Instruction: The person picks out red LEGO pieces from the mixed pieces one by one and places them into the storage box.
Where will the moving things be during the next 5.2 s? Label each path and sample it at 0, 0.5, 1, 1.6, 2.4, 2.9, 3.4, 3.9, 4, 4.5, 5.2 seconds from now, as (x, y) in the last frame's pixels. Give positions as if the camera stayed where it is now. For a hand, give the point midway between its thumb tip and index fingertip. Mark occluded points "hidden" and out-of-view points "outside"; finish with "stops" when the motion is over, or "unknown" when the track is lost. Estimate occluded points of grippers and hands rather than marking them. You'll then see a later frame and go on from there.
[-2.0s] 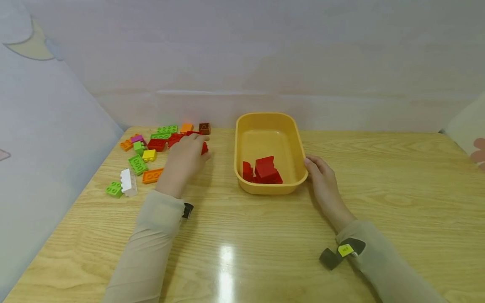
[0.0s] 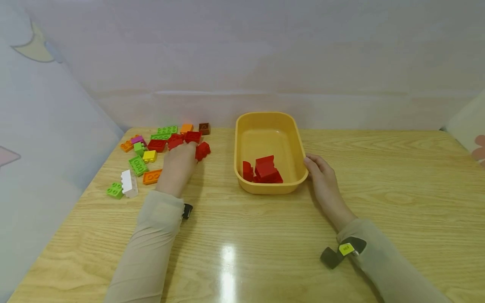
long red brick: (202, 151) (205, 149) (210, 140) (223, 129) (255, 138) (276, 146) (287, 157) (292, 169) (292, 170) (291, 174) (286, 162)
left hand: (200, 155) (201, 151) (207, 141) (221, 133) (253, 141) (274, 151) (289, 162) (296, 172) (296, 173) (295, 174) (292, 171)

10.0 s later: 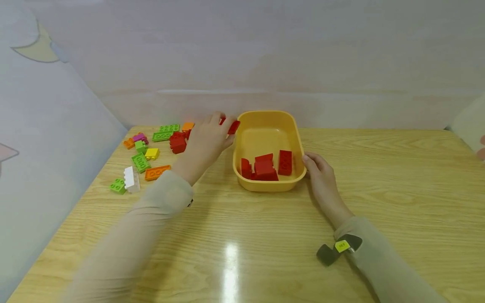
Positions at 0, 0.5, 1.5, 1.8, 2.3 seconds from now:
red rectangular brick: (231, 126) (249, 131) (254, 151) (254, 152) (250, 157)
left hand: (239, 126) (258, 132) (259, 155) (261, 151) unknown

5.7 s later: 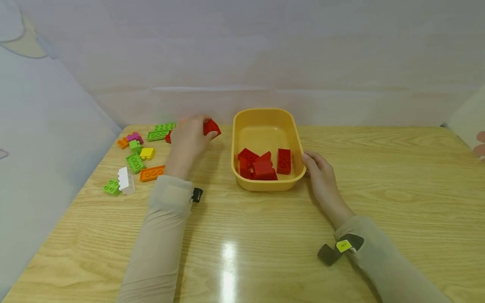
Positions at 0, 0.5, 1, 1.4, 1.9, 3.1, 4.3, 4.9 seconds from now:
tall red square brick: (211, 128) (226, 127) (236, 126) (247, 131) (252, 137) stops
left hand: (219, 127) (233, 126) (242, 125) (253, 131) (258, 137) (256, 140) (231, 129) (213, 134)

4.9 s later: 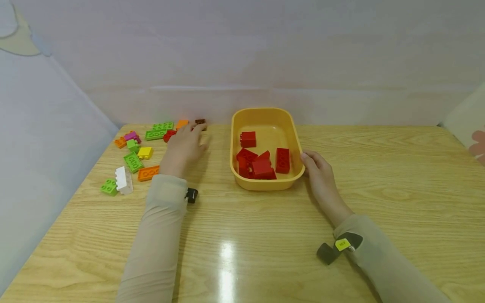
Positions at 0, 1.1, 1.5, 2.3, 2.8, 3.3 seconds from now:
small red brick: hidden (190, 133) (190, 138) (187, 144) (191, 139) hidden
left hand: (212, 133) (202, 138) (200, 139) (195, 146) (199, 141) unknown

